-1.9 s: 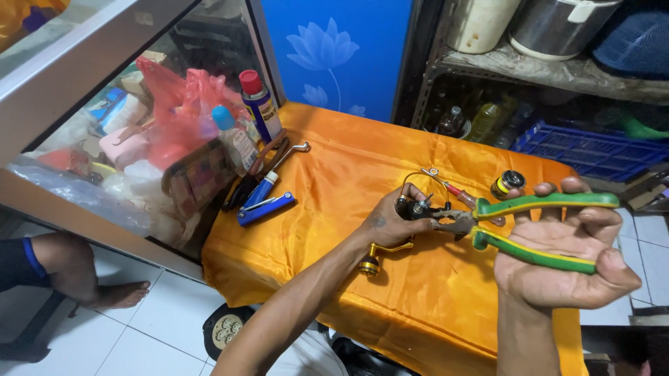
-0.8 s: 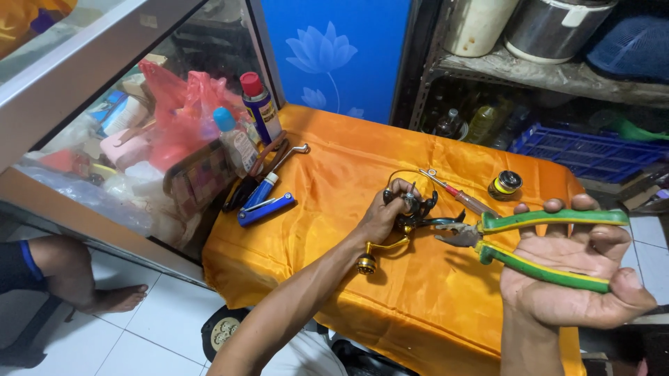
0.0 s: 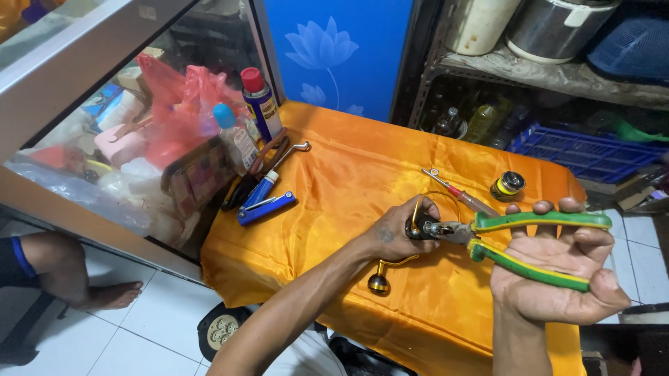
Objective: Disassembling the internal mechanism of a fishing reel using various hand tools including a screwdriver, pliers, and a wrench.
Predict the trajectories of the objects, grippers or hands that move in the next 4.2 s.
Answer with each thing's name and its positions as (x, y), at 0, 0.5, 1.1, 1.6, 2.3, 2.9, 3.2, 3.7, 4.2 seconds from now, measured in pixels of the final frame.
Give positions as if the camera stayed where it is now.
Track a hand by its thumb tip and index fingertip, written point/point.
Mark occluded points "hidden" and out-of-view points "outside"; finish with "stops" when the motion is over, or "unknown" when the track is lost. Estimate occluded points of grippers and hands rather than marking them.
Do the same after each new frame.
green and yellow pliers: (489, 237) (483, 230) (478, 223) (467, 202) (467, 194) (472, 200) (467, 197) (478, 197) (498, 196)
right hand: (602, 271)/(579, 239) (601, 257)/(569, 228) (595, 247)/(551, 223) (580, 184)/(528, 164) (572, 163)/(523, 141) (584, 179)/(539, 155) (583, 168)/(525, 149) (583, 171)/(546, 153) (619, 204)/(586, 167)

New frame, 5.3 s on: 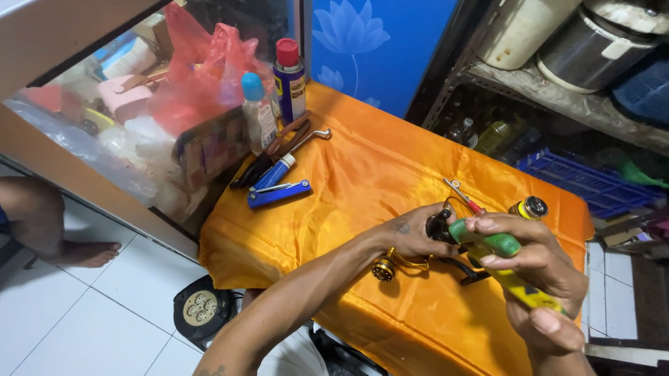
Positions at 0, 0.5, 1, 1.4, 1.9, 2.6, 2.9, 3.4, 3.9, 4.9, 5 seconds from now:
black and gold fishing reel: (441, 229) (439, 225) (432, 226) (425, 225) (431, 233) (451, 222) (461, 217) (469, 221) (466, 226) (397, 263) (428, 226)
green and yellow pliers: (484, 252) (485, 260) (605, 277) (555, 242) (497, 140) (326, 134) (326, 139) (324, 159) stops
silver ring wrench: (296, 146) (296, 146) (296, 146) (296, 146) (296, 146) (296, 146) (296, 146) hidden hidden (261, 159) (259, 150)
left hand: (457, 253)/(450, 227) (456, 249)/(453, 225) (451, 243)/(448, 208) (444, 241)/(438, 206) (449, 249)/(445, 225) (431, 255)/(435, 225) (425, 260)/(429, 230) (353, 292)/(359, 262) (355, 292)/(359, 262) (453, 245)/(449, 215) (456, 242)/(451, 213)
right hand: (540, 313)/(494, 266) (519, 303)/(491, 278) outside outside/(648, 236) (519, 91)/(518, 91) (304, 169)/(297, 170) (308, 186)/(295, 172) (325, 149)/(318, 141) (297, 149)/(293, 145) (275, 137)/(279, 140) (278, 130)/(281, 134)

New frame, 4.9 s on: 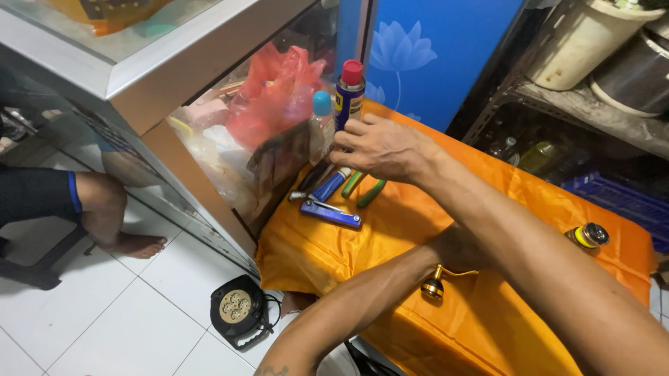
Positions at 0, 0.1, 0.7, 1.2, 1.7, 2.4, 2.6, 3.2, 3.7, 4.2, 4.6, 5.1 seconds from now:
black and gold fishing reel: (444, 280) (478, 245) (494, 246) (497, 248) (495, 245) (495, 248) (494, 248) (492, 246) (497, 245) (496, 242) stops
silver ring wrench: (326, 172) (327, 164) (602, 269) (583, 320) (567, 315) (566, 313) (563, 315) (570, 317) (636, 309) (615, 281) (587, 286) (598, 296)
left hand: (506, 266)/(501, 236) (509, 264)/(503, 234) (514, 265)/(506, 238) (513, 264)/(508, 240) (512, 265)/(509, 240) (515, 265)/(512, 240) (514, 265)/(511, 240) (514, 265)/(511, 239) (517, 263)/(512, 239) (518, 259)/(508, 236) stops
right hand: (341, 152)/(343, 155) (346, 146)/(346, 150) (614, 313)/(609, 272) (589, 349)/(587, 307) (579, 347)/(569, 300) (574, 339)/(561, 292) (570, 340)/(559, 295) (577, 340)/(572, 302) (655, 352)/(622, 323) (626, 286)/(600, 260) (562, 272)/(558, 238) (570, 285)/(566, 260)

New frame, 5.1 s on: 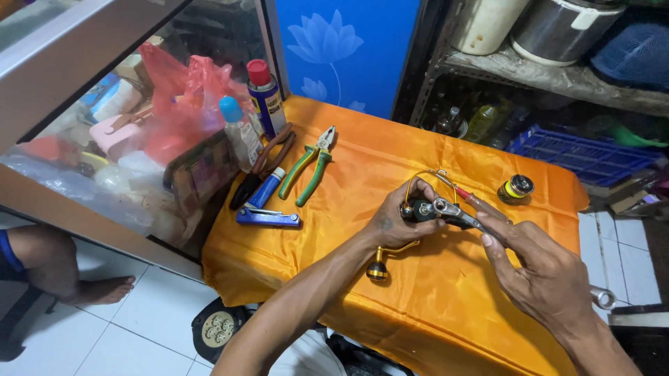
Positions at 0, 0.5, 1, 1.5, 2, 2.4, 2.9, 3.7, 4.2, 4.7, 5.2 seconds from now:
silver ring wrench: (512, 245) (504, 247) (507, 248) (514, 246) (510, 237) (510, 245) (525, 260) (516, 264) (519, 245) (508, 240) (499, 247)
right hand: (489, 241)/(481, 218) (481, 244)/(469, 220) (484, 244)/(470, 219) (491, 243)/(477, 221) (487, 239)/(473, 215) (485, 245)/(474, 219) (504, 260)/(492, 232) (489, 259)/(480, 234) (492, 240)/(481, 216) (481, 239)/(471, 216) (466, 244)/(467, 222)

